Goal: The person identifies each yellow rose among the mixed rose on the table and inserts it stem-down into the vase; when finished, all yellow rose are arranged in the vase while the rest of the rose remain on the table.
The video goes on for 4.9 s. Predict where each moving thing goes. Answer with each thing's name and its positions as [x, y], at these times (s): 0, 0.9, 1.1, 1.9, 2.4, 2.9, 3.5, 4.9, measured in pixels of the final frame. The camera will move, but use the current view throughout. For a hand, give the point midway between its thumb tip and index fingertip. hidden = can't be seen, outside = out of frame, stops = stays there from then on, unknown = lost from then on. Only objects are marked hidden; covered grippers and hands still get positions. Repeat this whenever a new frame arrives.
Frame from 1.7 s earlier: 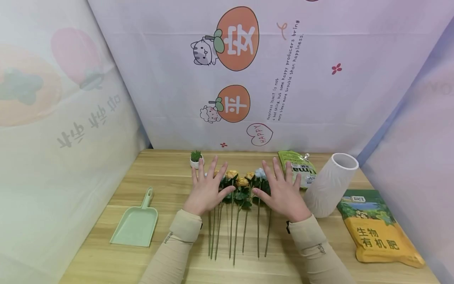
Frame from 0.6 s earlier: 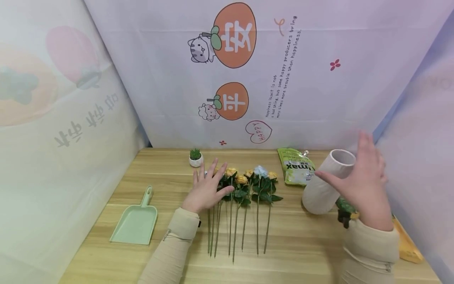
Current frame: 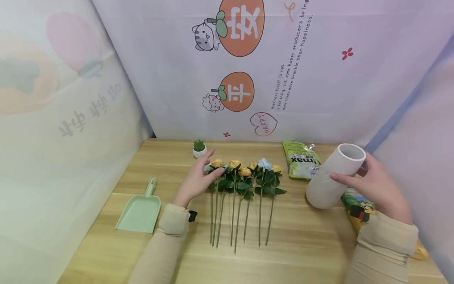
yellow rose: [216, 196] [216, 196] [215, 196] [219, 185] [229, 155] [254, 107] [307, 80] [354, 104]
left hand: [224, 159] [223, 188] [223, 190] [224, 179] [231, 150] [261, 110] [314, 81] [361, 109]

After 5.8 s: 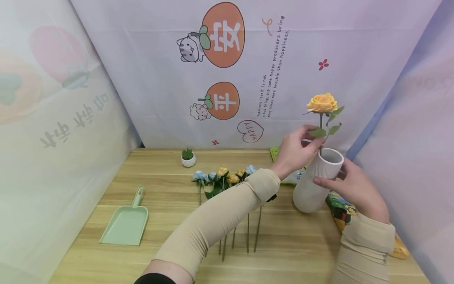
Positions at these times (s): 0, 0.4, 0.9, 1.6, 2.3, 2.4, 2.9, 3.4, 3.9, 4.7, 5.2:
yellow rose: [321, 126] [320, 131] [323, 135] stops
yellow rose: [223, 183] [223, 183] [223, 183] [223, 183] [223, 183] [223, 183] [223, 183] [223, 183] [223, 183] [221, 204] [222, 202]
left hand: [328, 135] [326, 145] [327, 147] [324, 148] [289, 159] [280, 162] [241, 171] [227, 189] [224, 198] [228, 205] [227, 201]

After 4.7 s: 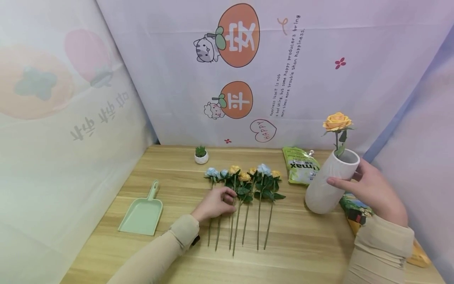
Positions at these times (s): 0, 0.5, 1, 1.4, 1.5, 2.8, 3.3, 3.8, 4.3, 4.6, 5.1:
yellow rose: [234, 201] [234, 199] [233, 188] [242, 170] [245, 166] [320, 110] [330, 91] [332, 95] [333, 107] [336, 114] [335, 120]
left hand: [241, 203] [240, 199] [239, 188] [248, 170] [251, 166] [327, 116] [337, 99] [341, 102] [341, 119] [343, 127] [341, 136]

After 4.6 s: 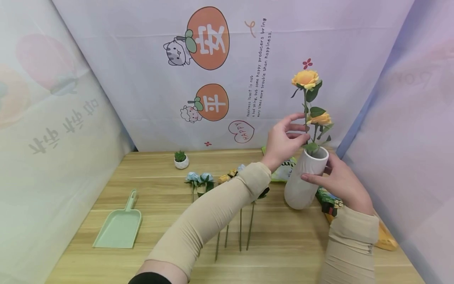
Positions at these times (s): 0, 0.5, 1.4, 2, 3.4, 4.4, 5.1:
yellow rose: [306, 112] [305, 118] [304, 125] [304, 136] stops
left hand: [312, 125] [311, 133] [315, 144] [309, 140] [237, 159] [224, 195] [225, 199]

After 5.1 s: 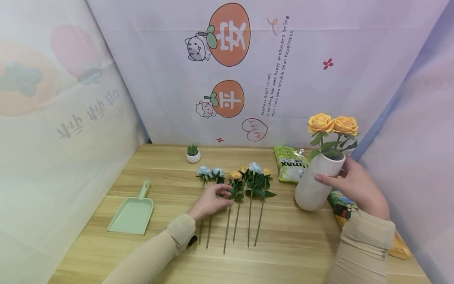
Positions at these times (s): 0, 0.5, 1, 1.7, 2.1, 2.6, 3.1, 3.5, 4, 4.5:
yellow rose: [230, 205] [231, 206] [232, 205] [230, 205] [230, 205] [227, 203] [230, 194] [232, 188] [248, 161] [285, 131]
left hand: [237, 196] [238, 197] [239, 198] [238, 197] [237, 197] [235, 195] [236, 187] [238, 181] [254, 153] [288, 129]

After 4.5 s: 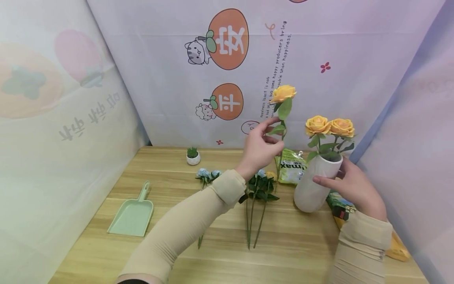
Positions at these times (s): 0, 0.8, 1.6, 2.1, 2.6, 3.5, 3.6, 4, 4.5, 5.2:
yellow rose: [283, 133] [311, 101] [315, 94] [315, 108] [318, 120] [319, 129] [318, 130] [317, 135] stops
left hand: [286, 131] [315, 99] [320, 88] [320, 104] [324, 124] [327, 133] [327, 134] [325, 138] [311, 142] [279, 158]

